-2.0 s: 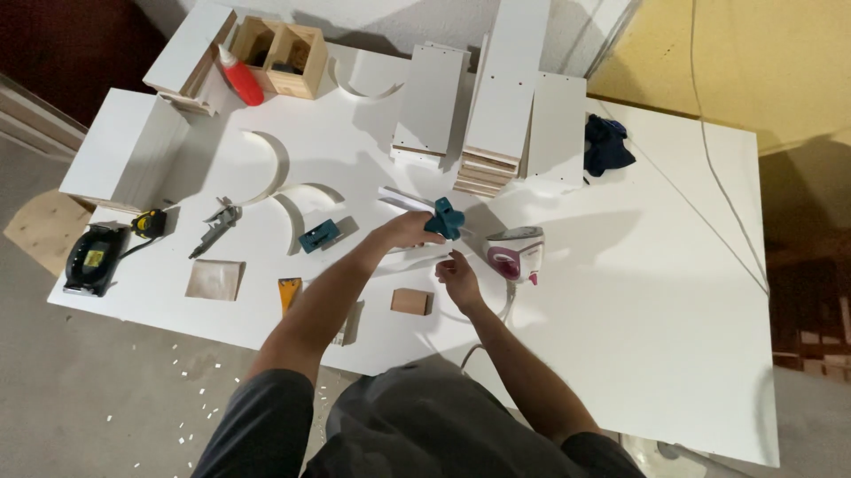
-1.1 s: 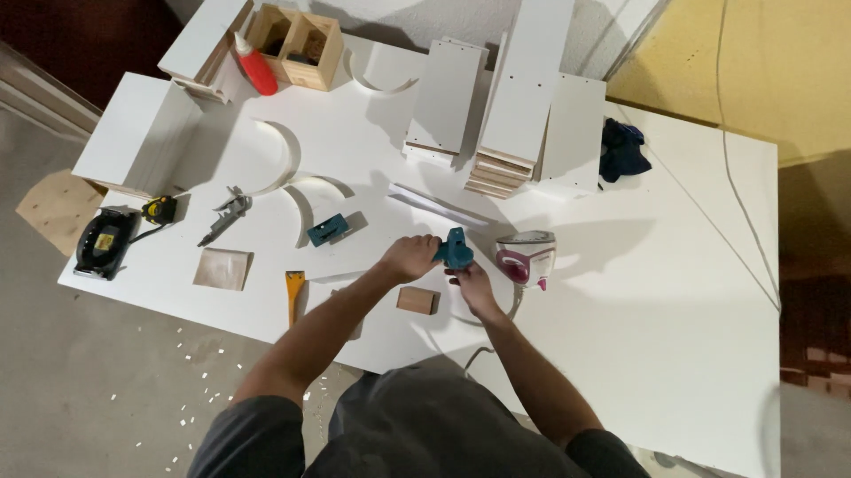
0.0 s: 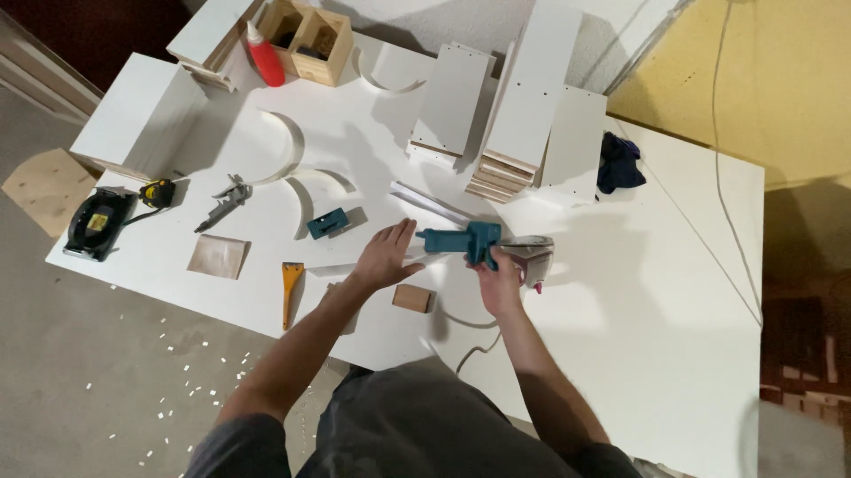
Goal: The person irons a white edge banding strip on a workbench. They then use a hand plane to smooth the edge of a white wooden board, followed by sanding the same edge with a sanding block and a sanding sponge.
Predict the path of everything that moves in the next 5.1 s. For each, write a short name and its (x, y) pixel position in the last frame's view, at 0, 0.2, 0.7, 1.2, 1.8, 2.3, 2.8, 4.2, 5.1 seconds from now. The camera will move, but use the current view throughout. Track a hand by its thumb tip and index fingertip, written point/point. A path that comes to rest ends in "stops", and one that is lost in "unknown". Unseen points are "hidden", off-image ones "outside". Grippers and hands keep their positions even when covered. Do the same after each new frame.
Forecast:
teal end cutter with handle: (468, 242) (434, 266) (196, 334) (202, 242) (241, 209) (221, 201) stops
small teal edge trimmer: (327, 223) (327, 223) (327, 223) (327, 223) (327, 223) (327, 223) (327, 223) (322, 258) (303, 401)
white board with corner holes: (348, 267) (348, 267) (348, 267) (348, 267) (348, 267) (348, 267) (348, 267) (363, 352) (353, 357)
small wooden sanding block: (412, 297) (412, 297) (412, 297) (404, 297) (473, 323) (314, 328) (258, 261) (241, 285) (241, 285)
yellow scraper: (291, 285) (291, 285) (291, 285) (291, 285) (291, 285) (270, 272) (224, 276) stops
left hand: (422, 269)/(415, 222) (390, 251)/(391, 268) (218, 364)/(209, 356) (225, 268)/(211, 267) (257, 232)/(234, 228) (276, 285)/(264, 276) (247, 235)/(244, 232) (301, 267)/(326, 248) (354, 356)/(382, 344)
right hand: (492, 246)/(483, 251) (468, 264)/(464, 270) (298, 328)/(283, 330) (405, 319)/(412, 296) (466, 341)/(482, 335) (306, 352)/(325, 335) (242, 270)/(264, 268) (349, 364)/(364, 370) (297, 401)/(321, 408)

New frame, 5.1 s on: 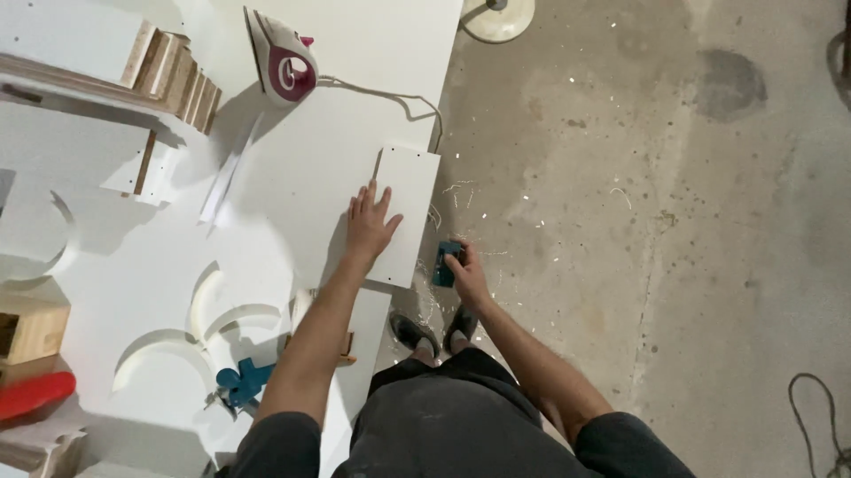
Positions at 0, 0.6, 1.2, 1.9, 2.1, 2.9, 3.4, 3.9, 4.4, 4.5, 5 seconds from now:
small teal edge trimmer: (448, 263) (414, 296) (420, 281) (446, 172) (453, 143) (439, 260) (442, 256) (455, 243) (403, 316) (398, 310) (392, 294)
white board with corner holes: (403, 216) (400, 217) (402, 216) (402, 217) (401, 216) (402, 215) (401, 219) (378, 180) (387, 221) (392, 221) (399, 216)
left hand: (402, 215)/(388, 188) (405, 221)/(380, 191) (407, 219)/(383, 190) (408, 221)/(388, 191) (408, 220)/(387, 190) (408, 231)/(399, 216) (403, 274)/(414, 250) (349, 200)/(334, 191) (417, 165)/(410, 146) (426, 169)/(421, 149) (433, 175)/(429, 149)
right hand: (445, 260)/(451, 239) (414, 293)/(422, 273) (416, 273)/(428, 254) (441, 160)/(451, 146) (448, 130)/(459, 117) (440, 230)/(424, 240) (440, 227)/(426, 240) (453, 216)/(449, 204) (395, 287)/(386, 307) (392, 278)/(386, 299) (394, 267)/(382, 283)

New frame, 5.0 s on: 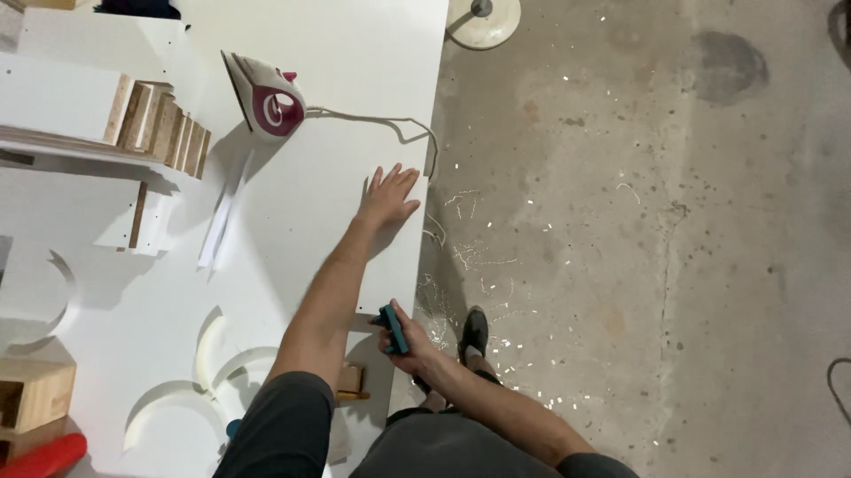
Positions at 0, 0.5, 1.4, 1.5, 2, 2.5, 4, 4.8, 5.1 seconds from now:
small teal edge trimmer: (392, 328) (406, 342) (415, 324) (416, 325) (418, 291) (430, 190) (313, 312) (301, 301) (301, 301)
small wooden sanding block: (350, 378) (350, 378) (350, 378) (350, 378) (350, 378) (350, 378) (350, 378) (324, 383) (341, 384)
folded sandpaper with printed back: (311, 347) (311, 347) (311, 347) (311, 347) hidden hidden (312, 345) (286, 352) (325, 355)
left hand: (423, 201)/(417, 175) (402, 231)/(383, 205) (400, 236)/(381, 209) (399, 236)/(380, 209) (398, 236)/(379, 208) (398, 238)/(384, 210) (311, 372)/(308, 366) (275, 372)/(273, 375) (294, 401)/(295, 404)
right hand: (391, 301)/(381, 319) (399, 317)/(398, 325) (414, 317)/(424, 299) (413, 317)/(423, 299) (414, 280)/(423, 268) (424, 178)/(432, 174) (314, 324)/(311, 305) (339, 400)/(329, 370) (339, 389)/(330, 375)

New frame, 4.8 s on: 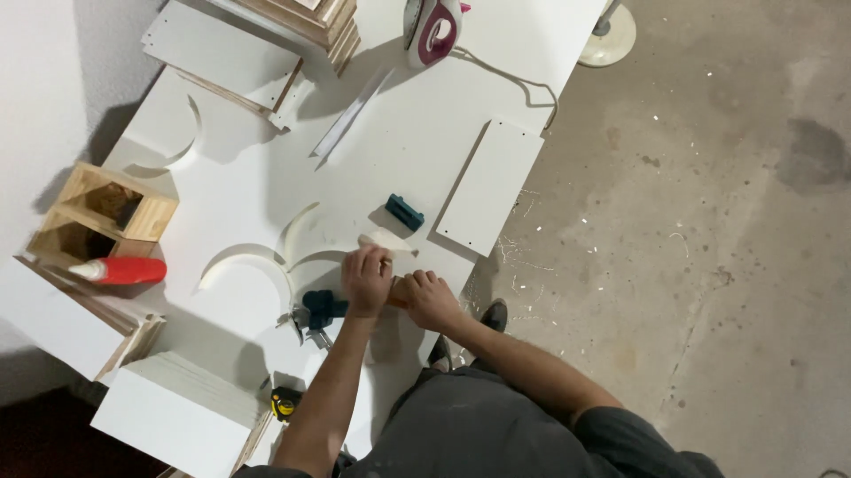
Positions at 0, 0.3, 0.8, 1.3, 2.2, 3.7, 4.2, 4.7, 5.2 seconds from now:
small wooden sanding block: (402, 289) (419, 294) (451, 280) (461, 279) (463, 282) (508, 244) (515, 212) (506, 230) (520, 194)
folded sandpaper with printed back: (382, 248) (434, 257) (442, 247) (457, 267) (462, 273) (504, 240) (512, 211) (504, 228) (518, 192)
left hand: (385, 253)/(385, 255) (420, 271)/(419, 274) (439, 265)/(434, 258) (467, 302)/(461, 292) (476, 284)/(473, 289) (517, 172)/(506, 147) (516, 171)/(507, 148) (511, 166)/(508, 146) (511, 165)/(510, 146)
right hand: (409, 309)/(407, 281) (414, 299)/(410, 284) (457, 299)/(455, 278) (466, 296)/(466, 277) (464, 301)/(463, 271) (497, 252)/(510, 240) (504, 221)/(514, 209) (495, 238)/(502, 228) (509, 204)/(515, 196)

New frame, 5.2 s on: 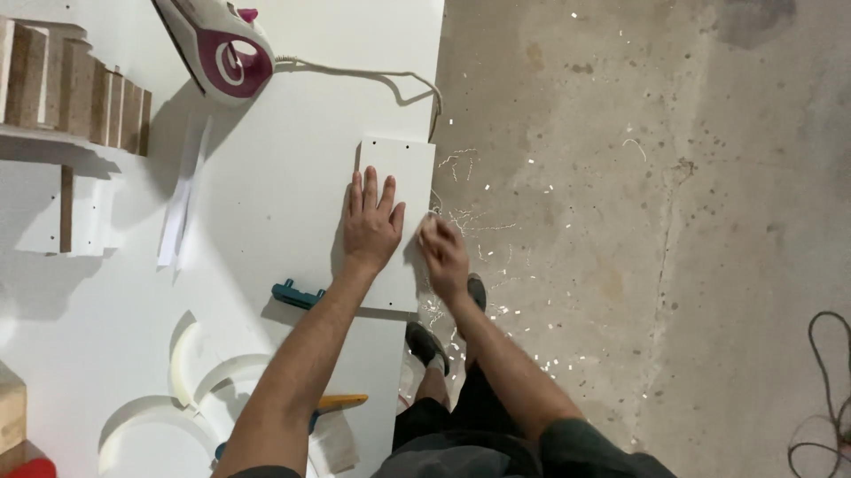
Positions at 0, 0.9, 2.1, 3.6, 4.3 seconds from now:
small wooden sanding block: (428, 226) (436, 160) (418, 300) (409, 326) (366, 371)
folded sandpaper with printed back: (427, 220) (434, 156) (418, 296) (408, 323) (376, 371)
right hand: (420, 241)/(424, 230) (426, 177)/(430, 161) (416, 312)/(411, 302) (405, 343)/(403, 332) (324, 407)/(317, 406)

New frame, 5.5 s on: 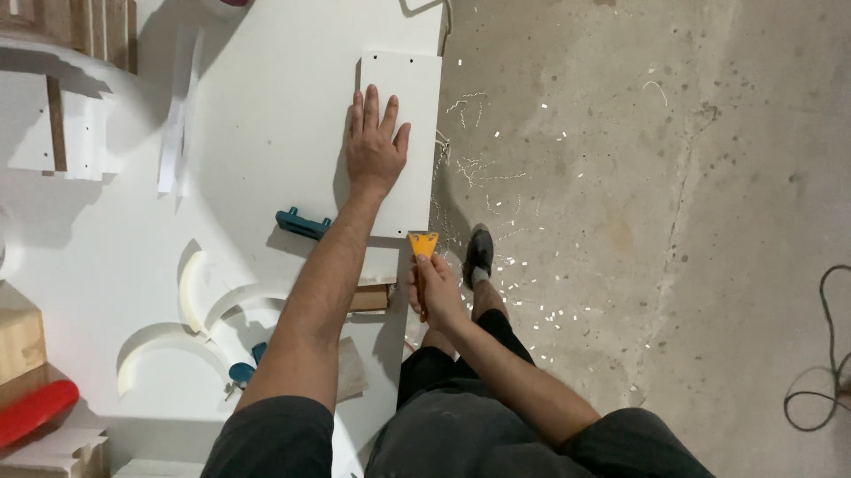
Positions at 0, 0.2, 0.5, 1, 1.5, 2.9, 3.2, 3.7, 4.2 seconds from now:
folded sandpaper with printed back: (378, 292) (378, 292) (378, 292) (378, 292) (378, 292) (378, 292) (378, 292) (401, 275) (424, 259)
yellow scraper: (423, 250) (424, 231) (426, 194) (435, 115) (446, 71) hidden hidden hidden (358, 327)
left hand: (407, 124)/(394, 97) (409, 124)/(394, 100) (406, 122)/(395, 98) (403, 123)/(396, 101) (404, 122)/(398, 99) (405, 127)/(381, 85) stops
right hand: (421, 254)/(416, 265) (423, 234)/(416, 242) (426, 197)/(421, 204) (434, 117)/(427, 125) (445, 72)/(434, 82) (344, 355)/(336, 361) (344, 351)/(325, 354) (363, 317)/(346, 297) (432, 254)/(430, 244)

